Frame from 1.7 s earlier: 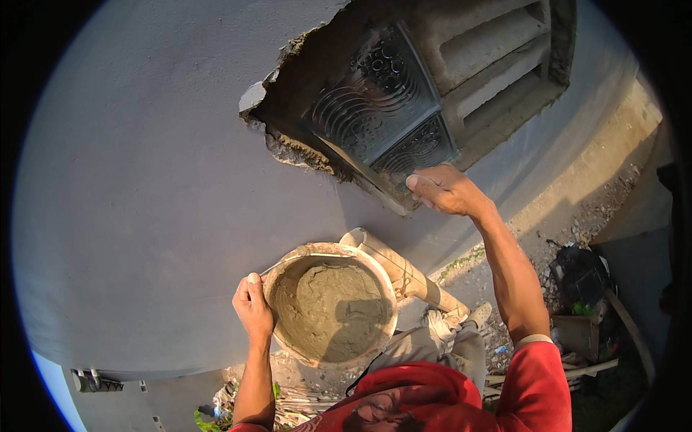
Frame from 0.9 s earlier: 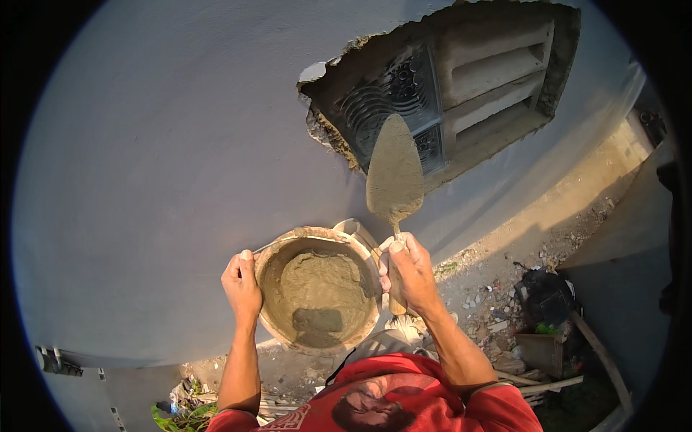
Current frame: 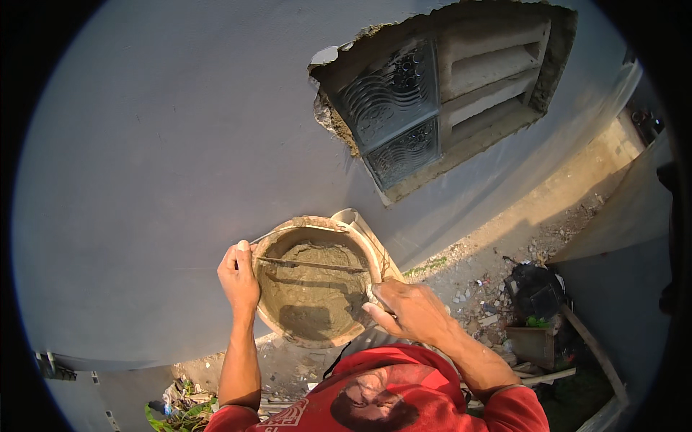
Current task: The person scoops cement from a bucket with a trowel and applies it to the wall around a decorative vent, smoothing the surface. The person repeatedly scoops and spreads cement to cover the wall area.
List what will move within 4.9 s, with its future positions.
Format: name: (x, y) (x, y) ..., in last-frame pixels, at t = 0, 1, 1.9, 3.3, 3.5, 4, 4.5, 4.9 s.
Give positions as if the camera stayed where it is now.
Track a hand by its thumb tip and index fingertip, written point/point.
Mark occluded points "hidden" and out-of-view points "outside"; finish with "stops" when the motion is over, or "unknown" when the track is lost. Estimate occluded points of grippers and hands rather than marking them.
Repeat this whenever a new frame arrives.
pointed trowel with wooden handle: (344, 272) (379, 191) (412, 167) (402, 203) (392, 182) (390, 194) (386, 190) (417, 225)
right hand: (370, 307)/(378, 294) (411, 204)/(418, 210) (452, 187)/(465, 187) (429, 209)/(435, 221) (427, 187)/(431, 206) (418, 198)/(426, 214) (407, 190)/(410, 199) (448, 237)/(452, 234)

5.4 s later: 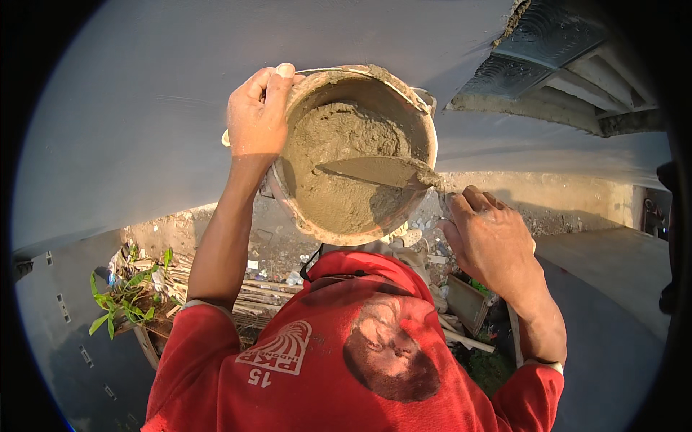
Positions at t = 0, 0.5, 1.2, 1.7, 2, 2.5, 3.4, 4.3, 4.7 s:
round cement bucket: (353, 154) (352, 154) (343, 156) (321, 156) (319, 156) (336, 155) (340, 153) (333, 153) (333, 152)
pointed trowel with wooden handle: (402, 173) (387, 212) (446, 177) (488, 156) (490, 158) (484, 175) (482, 180) (400, 197) (513, 113)
left hand: (291, 66)/(296, 85) (294, 65)/(300, 81) (266, 72)/(277, 90) (251, 72)/(260, 90) (251, 73)/(259, 90) (262, 71)/(270, 91) (268, 72)/(274, 91) (261, 72)/(270, 88) (262, 70)/(269, 87)
right hand: (452, 226)/(464, 212) (430, 272)/(432, 253) (472, 263)/(464, 231) (477, 207)/(470, 185) (483, 212)/(472, 193) (478, 226)/(468, 203) (469, 235)/(464, 210) (416, 265)/(418, 224) (505, 168)/(510, 152)

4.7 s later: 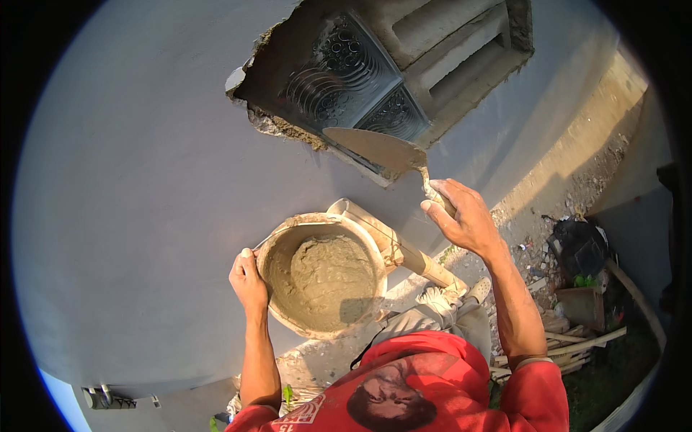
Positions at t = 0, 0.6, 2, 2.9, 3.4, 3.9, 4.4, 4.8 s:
pointed trowel with wooden handle: (400, 158) (389, 149) (324, 169) (366, 189) (370, 191) (383, 201) stops
right hand: (428, 206)/(431, 186) (413, 176)/(420, 180) (373, 182)/(376, 176) (402, 201)/(409, 195) (409, 202)/(417, 198) (418, 213)/(422, 207) stops

